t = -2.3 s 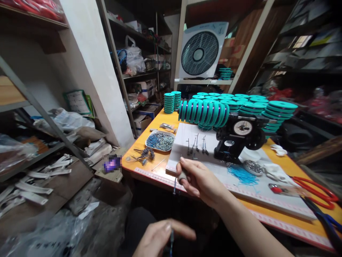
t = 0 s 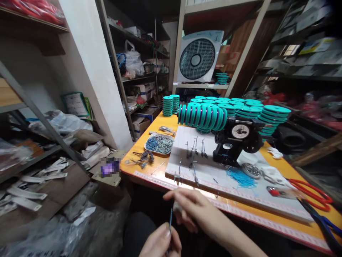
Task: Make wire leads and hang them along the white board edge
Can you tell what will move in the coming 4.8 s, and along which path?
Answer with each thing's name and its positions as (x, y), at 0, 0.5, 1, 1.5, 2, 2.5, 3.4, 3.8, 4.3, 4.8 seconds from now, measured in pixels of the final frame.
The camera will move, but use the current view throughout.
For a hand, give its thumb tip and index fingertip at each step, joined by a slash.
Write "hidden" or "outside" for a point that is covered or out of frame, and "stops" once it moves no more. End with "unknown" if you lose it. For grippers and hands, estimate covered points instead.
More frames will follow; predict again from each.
thin wire lead with dark weight: (171, 218) (171, 223) (178, 217) (179, 178) (178, 198) (173, 201) (178, 177) (178, 181) (176, 193) (174, 199)
right hand: (175, 193)/(167, 198) (171, 216)/(165, 221) (180, 225)/(179, 229) (188, 151)/(177, 161) (184, 148)/(185, 161) (183, 164)/(172, 171) (182, 146)/(182, 159) (182, 146)/(182, 159) (183, 147)/(178, 158) (176, 190)/(172, 193)

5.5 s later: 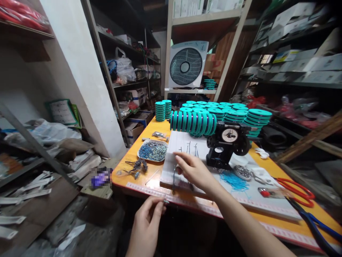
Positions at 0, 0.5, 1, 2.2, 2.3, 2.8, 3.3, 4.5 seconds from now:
thin wire lead with dark weight: (167, 201) (182, 190) (181, 232) (180, 195) (180, 189) (186, 191) (174, 185) (177, 183)
left hand: (164, 204)/(165, 205) (180, 190)/(189, 201) (179, 216)/(188, 234) (173, 231)/(191, 234) (171, 212)/(179, 197) (186, 181)/(190, 190) (176, 177)/(175, 191) (180, 180)/(181, 183)
right hand: (176, 158)/(174, 159) (183, 164)/(176, 173) (184, 165)/(182, 178) (182, 167)/(175, 176) (181, 168)/(173, 177) (186, 163)/(178, 172) (181, 156)/(182, 169) (182, 155)/(181, 168)

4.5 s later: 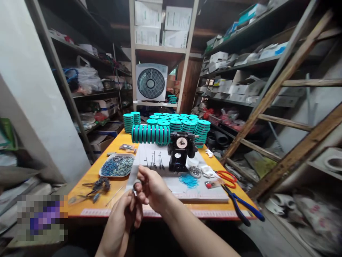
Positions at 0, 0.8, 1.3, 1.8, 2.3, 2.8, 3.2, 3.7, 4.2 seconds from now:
thin wire lead with dark weight: (134, 196) (132, 217) (128, 246) outside (128, 256) hidden hidden hidden hidden
left hand: (136, 192)/(139, 196) (133, 215)/(137, 233) (127, 240)/outside (122, 246)/(132, 255) (127, 242)/(138, 252) (207, 193)/(203, 201) (212, 169)/(216, 164) (212, 167)/(209, 168) (210, 165)/(208, 165)
right hand: (141, 167)/(140, 180) (141, 168)/(143, 180) (137, 179)/(131, 187) (123, 231)/(125, 240) (130, 225)/(130, 230) (220, 156)/(219, 154) (210, 152)/(211, 154) (216, 156)/(211, 156) (212, 157)/(209, 161)

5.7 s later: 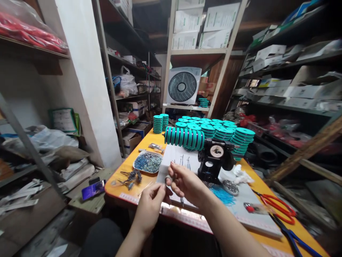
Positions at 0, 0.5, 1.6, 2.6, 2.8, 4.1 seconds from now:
second thin wire lead with dark weight: (182, 201) (182, 201) (182, 201) (182, 201) (182, 201) (180, 194)
left hand: (168, 185)/(172, 197) (170, 198)/(177, 210) (168, 182)/(173, 182) (167, 199)/(172, 213) (167, 202)/(172, 216) (153, 206)/(153, 193)
right hand: (171, 163)/(168, 175) (173, 164)/(173, 177) (172, 162)/(176, 175) (171, 164)/(172, 175) (171, 163)/(171, 175) (172, 162)/(172, 173)

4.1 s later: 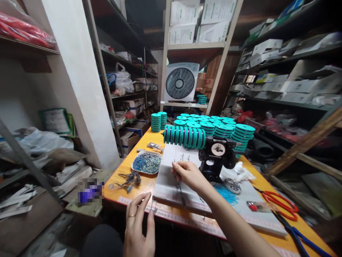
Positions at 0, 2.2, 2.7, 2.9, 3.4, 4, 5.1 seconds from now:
second thin wire lead with dark weight: (182, 195) outside outside (177, 214) (181, 208) (175, 229) outside
right hand: (172, 162)/(173, 173) (179, 184)/(178, 195) (182, 183)/(180, 193) stops

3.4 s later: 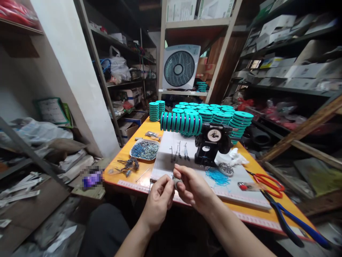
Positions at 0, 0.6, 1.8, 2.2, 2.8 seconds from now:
second thin wire lead with dark weight: (174, 187) (169, 204) (164, 250) (163, 245) (167, 217)
left hand: (174, 180)/(174, 191) (170, 204)/(171, 221) unknown

